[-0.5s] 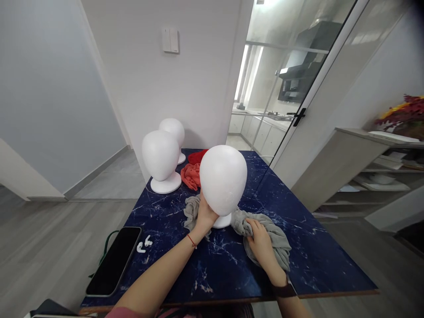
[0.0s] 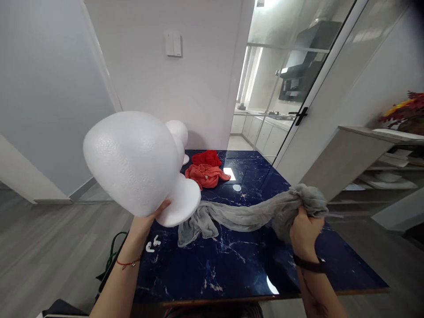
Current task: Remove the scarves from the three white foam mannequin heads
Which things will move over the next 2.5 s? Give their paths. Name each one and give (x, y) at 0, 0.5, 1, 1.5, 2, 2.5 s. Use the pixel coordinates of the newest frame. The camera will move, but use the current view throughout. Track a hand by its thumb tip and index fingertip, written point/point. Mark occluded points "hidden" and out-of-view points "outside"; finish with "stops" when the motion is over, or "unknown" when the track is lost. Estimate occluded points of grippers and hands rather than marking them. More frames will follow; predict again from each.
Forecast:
white foam mannequin head: (137, 166) (155, 179) (169, 190) (168, 192) stops
gray scarf: (255, 215) (216, 218) (236, 212) (234, 214) (225, 214) (225, 214)
right hand: (299, 202)/(304, 196) (204, 229)/(201, 211) (228, 208)/(226, 200) (226, 209)/(223, 203) (218, 222)/(209, 205) (239, 218)/(235, 190)

